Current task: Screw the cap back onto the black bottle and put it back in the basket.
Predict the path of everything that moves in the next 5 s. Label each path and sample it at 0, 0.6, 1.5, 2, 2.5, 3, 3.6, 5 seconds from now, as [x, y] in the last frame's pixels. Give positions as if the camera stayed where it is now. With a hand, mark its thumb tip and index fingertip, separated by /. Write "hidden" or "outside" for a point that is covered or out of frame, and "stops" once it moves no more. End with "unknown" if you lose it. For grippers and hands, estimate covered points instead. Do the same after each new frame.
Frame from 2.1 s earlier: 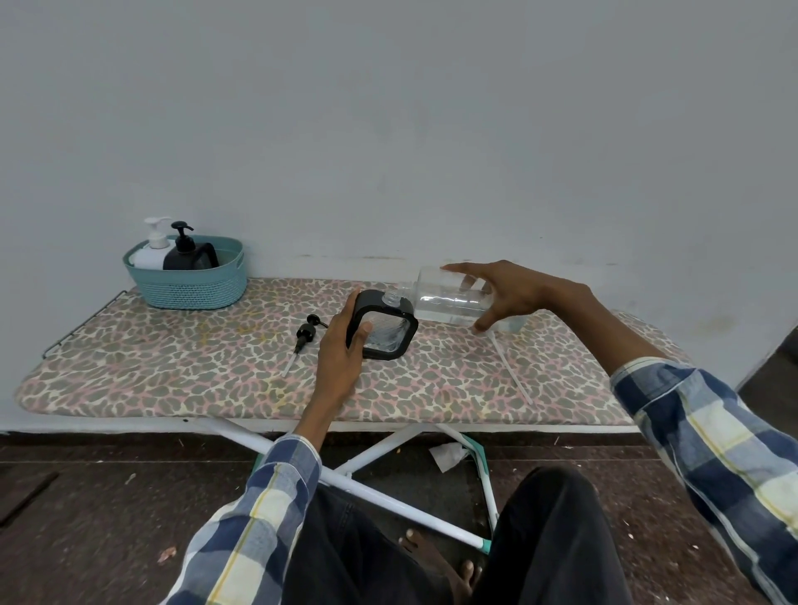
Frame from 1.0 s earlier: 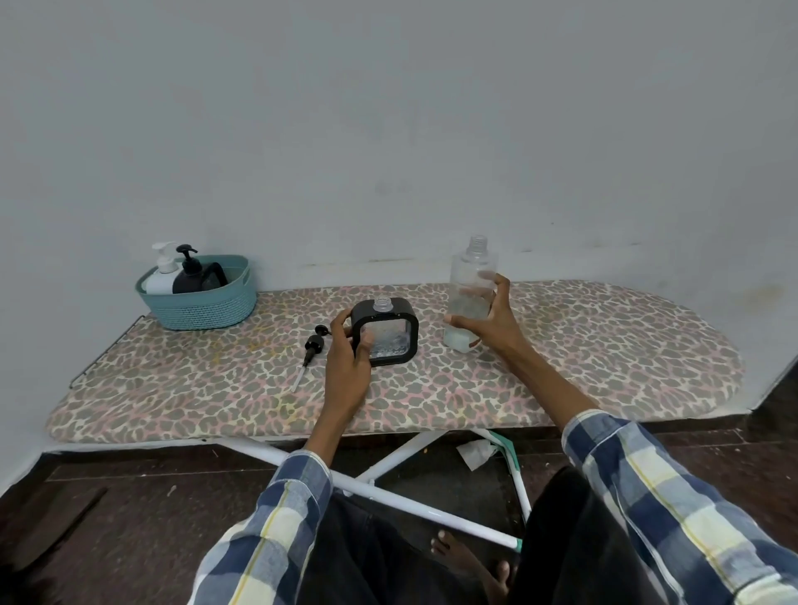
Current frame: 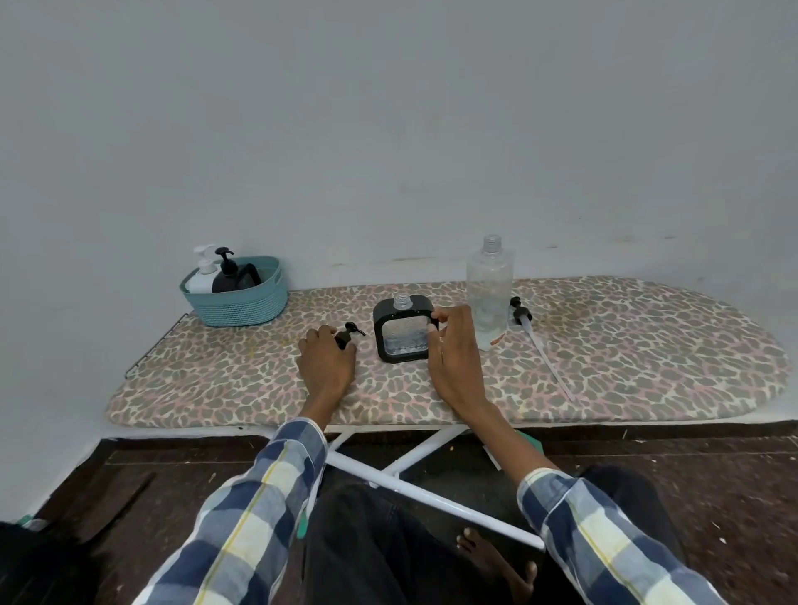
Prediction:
black pump cap: [344, 337] [371, 271] [411, 243] [403, 253] [399, 291] stops
left hand: [350, 342]/[332, 335] [383, 276]/[370, 261] [410, 316]/[391, 297] [408, 315]/[390, 300] stops
right hand: [435, 323]/[435, 316] [413, 283]/[423, 269] [397, 247]/[409, 244] [390, 259]/[405, 251] [389, 304]/[413, 304] [401, 300]/[396, 286] [395, 303]/[408, 292] [402, 301]/[402, 285]

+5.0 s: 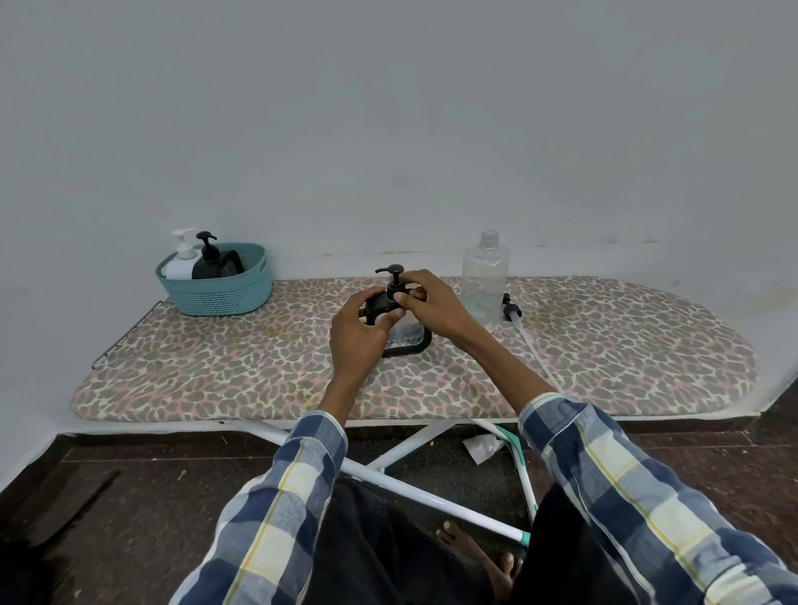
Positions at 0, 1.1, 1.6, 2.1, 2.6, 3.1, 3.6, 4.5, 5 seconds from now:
black square bottle with clear window: [400, 324] [399, 324] [398, 324] [398, 325] [399, 326] [376, 312] [253, 260] [238, 246] [241, 259]
black pump cap: [395, 284] [394, 283] [393, 283] [394, 284] [393, 285] [369, 280] [239, 228] [237, 221] [234, 245]
left hand: [400, 305]/[383, 288] [399, 307]/[383, 288] [399, 309]/[381, 292] [393, 315]/[380, 290] [395, 315]/[381, 294] [369, 316]/[351, 296] [259, 260]/[226, 258] [253, 249]/[220, 248] [239, 261]/[226, 264]
right hand: [398, 294]/[398, 277] [401, 295]/[392, 280] [389, 298]/[398, 280] [390, 295]/[385, 275] [395, 301]/[396, 280] [397, 285]/[401, 276] [324, 290]/[323, 287] [324, 310]/[314, 309] [324, 313]/[313, 312]

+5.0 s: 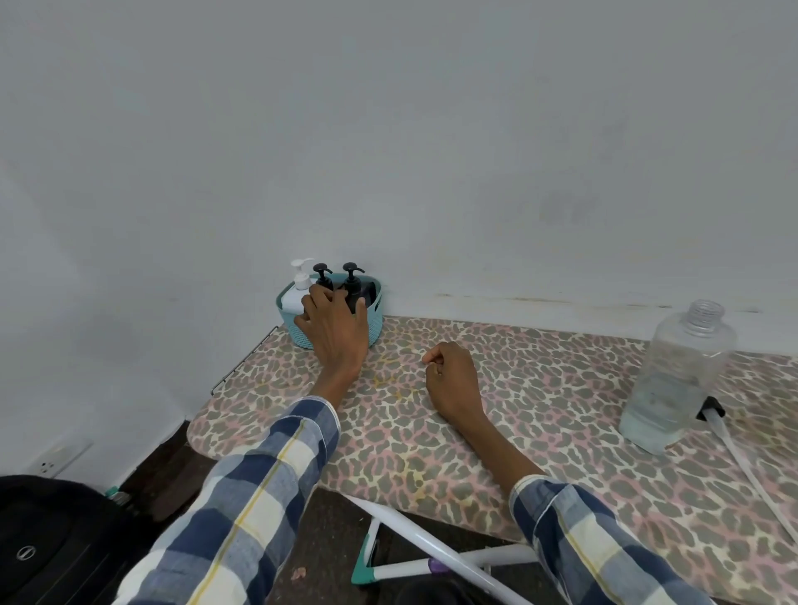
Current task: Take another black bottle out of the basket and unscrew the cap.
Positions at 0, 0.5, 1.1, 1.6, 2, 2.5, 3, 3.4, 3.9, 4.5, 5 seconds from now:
black square bottle with clear window: [324, 289] [324, 289] [328, 296] [321, 260] [331, 275] [487, 378] [537, 402] stops
black pump cap: [323, 277] [323, 277] [322, 275] [304, 221] [310, 230] [478, 334] [556, 362] stops
left hand: [356, 300]/[342, 301] [324, 294]/[313, 299] [326, 274]/[320, 278] [303, 210]/[297, 218] [311, 225]/[308, 229] [490, 326]/[493, 333] [564, 379]/[573, 360] [558, 378]/[576, 366] [587, 371]/[557, 350] [602, 381]/[569, 346] [569, 390]/[570, 352]
right hand: [440, 367]/[427, 365] [439, 366]/[427, 363] [440, 366]/[427, 364] [441, 365]/[428, 366] [445, 365]/[434, 355] [507, 393]/[519, 353] [570, 418]/[581, 393] [569, 420]/[584, 398] stops

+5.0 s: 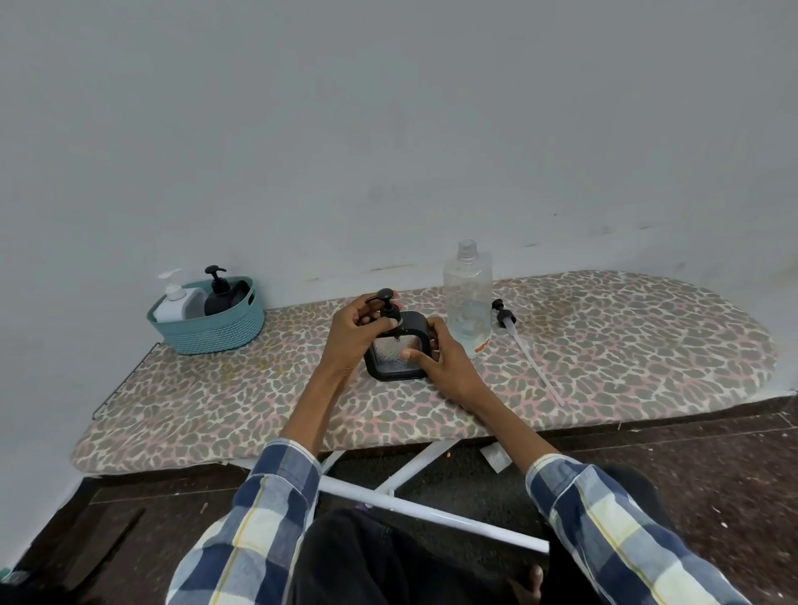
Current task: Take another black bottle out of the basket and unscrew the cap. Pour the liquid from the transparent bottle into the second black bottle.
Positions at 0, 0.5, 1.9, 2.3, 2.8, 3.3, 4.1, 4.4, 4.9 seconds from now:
black pump cap: [389, 308] [389, 308] [382, 278] [378, 283] [311, 266] [318, 342] [324, 360] stops
left hand: [394, 325]/[392, 297] [391, 320]/[393, 294] [387, 282]/[379, 275] [384, 282]/[369, 279] [312, 259]/[320, 276] [326, 336]/[311, 356] [387, 356]/[370, 318] [396, 351]/[374, 332] [395, 343]/[372, 326]
right hand: [403, 348]/[415, 331] [402, 348]/[415, 330] [402, 347]/[416, 329] [402, 346]/[417, 329] [403, 347]/[417, 327] [402, 348]/[414, 328] [400, 351]/[414, 330] [436, 332]/[447, 319] [450, 341]/[492, 293]

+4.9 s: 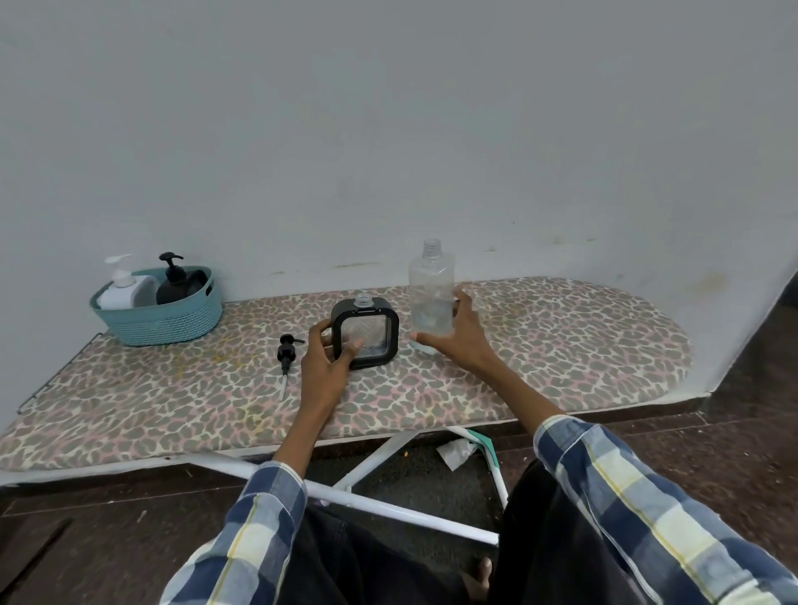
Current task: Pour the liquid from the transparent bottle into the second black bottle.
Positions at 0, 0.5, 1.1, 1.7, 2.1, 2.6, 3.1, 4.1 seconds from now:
left hand: [360, 336]/[337, 319] [334, 329]/[320, 313] [330, 331]/[318, 314] [334, 332]/[321, 313] stops
right hand: [413, 336]/[453, 292] [421, 326]/[444, 285] [430, 334]/[430, 276] [436, 338]/[430, 281] [442, 338]/[432, 280] [448, 334]/[434, 277] [448, 329]/[433, 273] [448, 328]/[431, 271]

